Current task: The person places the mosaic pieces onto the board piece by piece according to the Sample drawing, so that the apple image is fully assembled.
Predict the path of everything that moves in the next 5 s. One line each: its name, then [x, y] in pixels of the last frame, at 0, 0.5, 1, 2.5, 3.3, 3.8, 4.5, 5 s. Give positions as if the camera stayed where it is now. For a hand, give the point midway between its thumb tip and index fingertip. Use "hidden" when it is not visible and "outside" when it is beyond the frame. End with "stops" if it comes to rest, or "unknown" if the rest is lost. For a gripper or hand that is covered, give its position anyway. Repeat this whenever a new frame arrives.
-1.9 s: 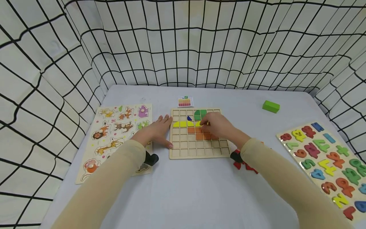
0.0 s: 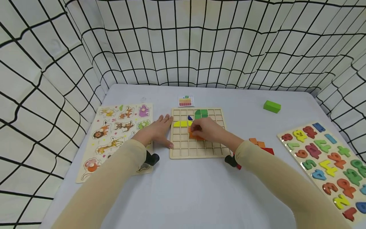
orange square mosaic tile: [253, 141] [253, 141] [253, 141] [237, 129] [185, 128] stops
right hand: [185, 133] [184, 136] [191, 132] [229, 131] [178, 127] [176, 128] [178, 129] [215, 130]

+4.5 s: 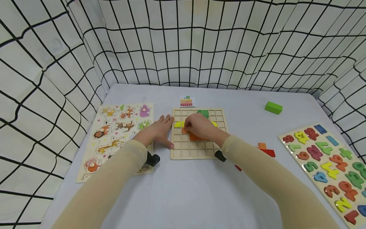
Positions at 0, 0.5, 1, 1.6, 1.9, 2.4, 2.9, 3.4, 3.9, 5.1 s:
orange square mosaic tile: [242, 149] [242, 149] [242, 149] [235, 139] [208, 136] [186, 136] stops
right hand: [179, 129] [216, 131] [233, 148] [226, 140] [200, 134] [178, 134] [178, 137] [184, 133] [230, 133] [251, 144]

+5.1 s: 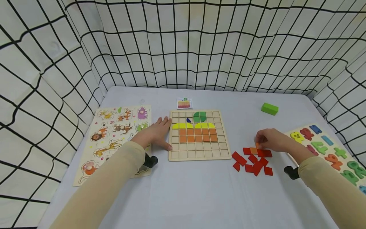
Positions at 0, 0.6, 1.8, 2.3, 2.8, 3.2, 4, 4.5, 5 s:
orange square mosaic tile: [259, 146] [229, 129] [175, 132] stops
orange square mosaic tile: [253, 151] [253, 151] [253, 151] [253, 151] [253, 151] [253, 151] [253, 152] [251, 145] [208, 136]
right hand: [248, 145] [221, 130] [168, 130] [167, 131] [169, 130] [200, 133] [242, 151] [241, 147] [200, 138]

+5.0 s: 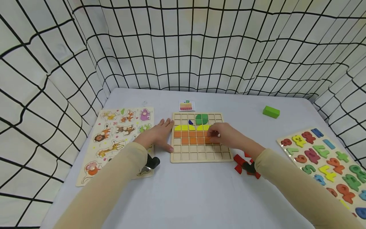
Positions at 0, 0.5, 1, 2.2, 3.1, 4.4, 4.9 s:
orange square mosaic tile: [210, 138] [181, 139] [177, 141] stops
red square mosaic tile: [247, 155] [247, 155] [247, 155] [247, 155] [248, 153] [186, 145] [177, 148]
right hand: [202, 140] [173, 138] [170, 139] [200, 137] [238, 154] [179, 144] [170, 146]

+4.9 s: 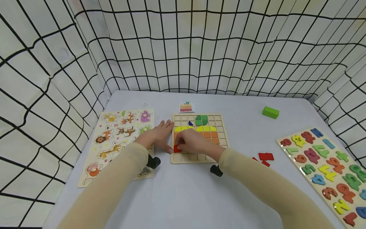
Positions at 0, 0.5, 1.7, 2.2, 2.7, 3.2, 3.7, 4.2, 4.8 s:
red square mosaic tile: [237, 159] [237, 159] [237, 159] [238, 159] [230, 155] [195, 151] [185, 149] stops
right hand: [170, 147] [169, 148] [231, 155] [230, 160] [223, 154] [188, 149] [178, 147] [177, 149] [186, 144]

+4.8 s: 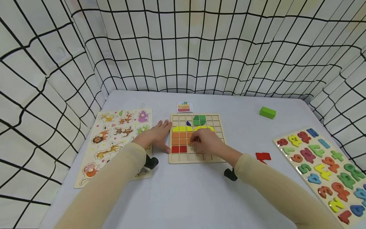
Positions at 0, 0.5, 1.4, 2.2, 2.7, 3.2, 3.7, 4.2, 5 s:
red square mosaic tile: [242, 165] [242, 165] [242, 164] [222, 149] [196, 146] [191, 149] stops
right hand: [184, 144] [223, 148] [232, 164] [215, 149] [190, 145] [184, 147] [184, 148] [211, 145] [257, 157]

